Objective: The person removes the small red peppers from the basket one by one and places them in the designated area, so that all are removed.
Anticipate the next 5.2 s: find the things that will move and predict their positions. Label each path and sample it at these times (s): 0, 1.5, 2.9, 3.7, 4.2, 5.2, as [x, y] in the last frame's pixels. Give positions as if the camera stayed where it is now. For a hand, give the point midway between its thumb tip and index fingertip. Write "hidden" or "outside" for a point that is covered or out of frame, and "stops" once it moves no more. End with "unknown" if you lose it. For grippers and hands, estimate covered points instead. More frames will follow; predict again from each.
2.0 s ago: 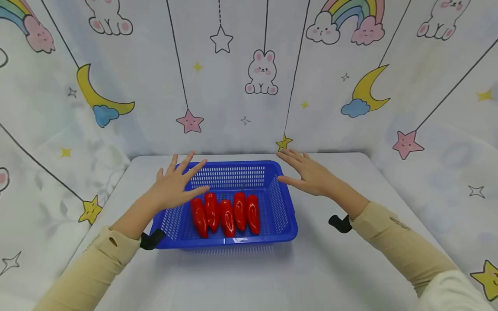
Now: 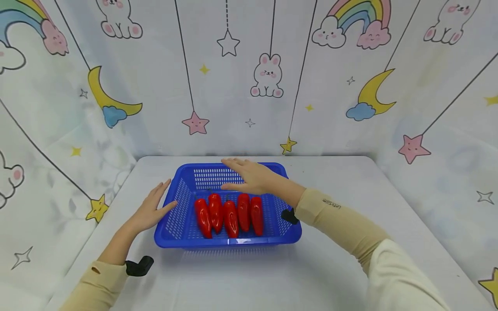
small red pepper: [203, 218] [203, 218] [203, 218] [203, 218] [195, 217] [198, 207]
right hand: [223, 174] [199, 195] [194, 214] [192, 225] [190, 224] [192, 212]

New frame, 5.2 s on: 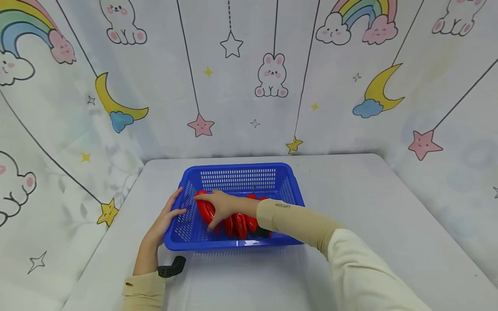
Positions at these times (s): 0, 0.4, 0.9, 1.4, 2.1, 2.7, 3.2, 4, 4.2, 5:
small red pepper: [206, 210] [208, 204] [218, 199] [231, 193] [252, 188] [266, 189] [280, 188] [307, 182] [311, 182] [315, 191]
right hand: [201, 215] [203, 209] [212, 203] [226, 196] [248, 191] [262, 191] [276, 188] [304, 182] [309, 181] [311, 190]

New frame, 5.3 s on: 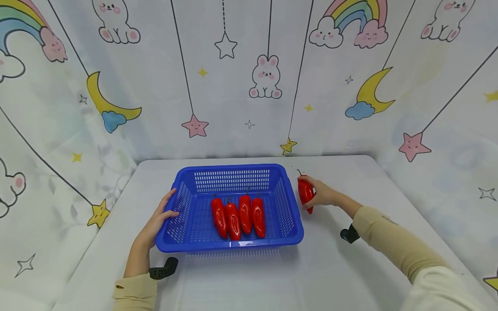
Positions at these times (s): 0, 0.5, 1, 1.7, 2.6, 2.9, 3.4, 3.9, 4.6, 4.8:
right hand: [303, 193] [304, 197] [302, 199] [305, 194] [311, 181] [311, 176] [304, 171] [289, 169] [260, 168] [253, 168]

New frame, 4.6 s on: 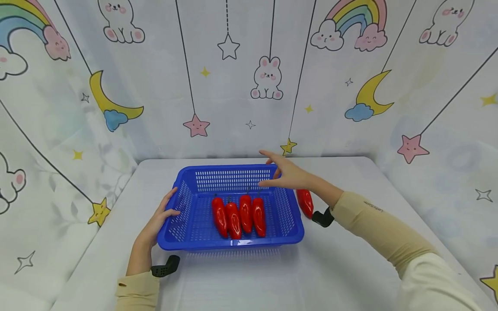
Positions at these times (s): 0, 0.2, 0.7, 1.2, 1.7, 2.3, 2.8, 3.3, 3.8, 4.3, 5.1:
right hand: [261, 167] [255, 167] [239, 170] [228, 171] [221, 177] [212, 195] [209, 203] [209, 209] [209, 215] [211, 218] [206, 209]

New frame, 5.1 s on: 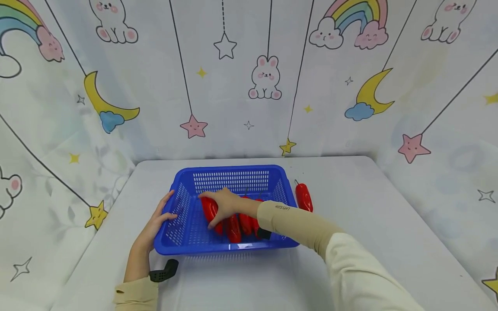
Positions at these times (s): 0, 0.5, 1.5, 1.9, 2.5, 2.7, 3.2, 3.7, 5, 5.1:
small red pepper: [211, 213] [218, 199] [239, 183] [245, 180] [257, 177] [262, 177] [275, 174] [290, 170] [315, 175] [316, 177]
right hand: [204, 212] [210, 199] [232, 179] [238, 176] [251, 173] [255, 172] [270, 170] [286, 166] [313, 169] [313, 171]

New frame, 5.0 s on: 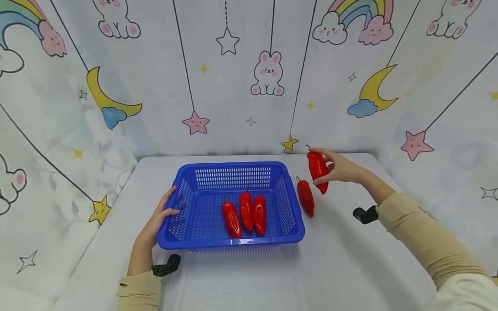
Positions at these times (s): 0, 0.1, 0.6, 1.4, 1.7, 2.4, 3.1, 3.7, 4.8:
small red pepper: [317, 171] [318, 173] [319, 179] [320, 194] [320, 197] stops
right hand: [316, 166] [315, 167] [316, 174] [316, 189] [315, 193] [314, 195] [320, 190] [322, 180] [300, 165]

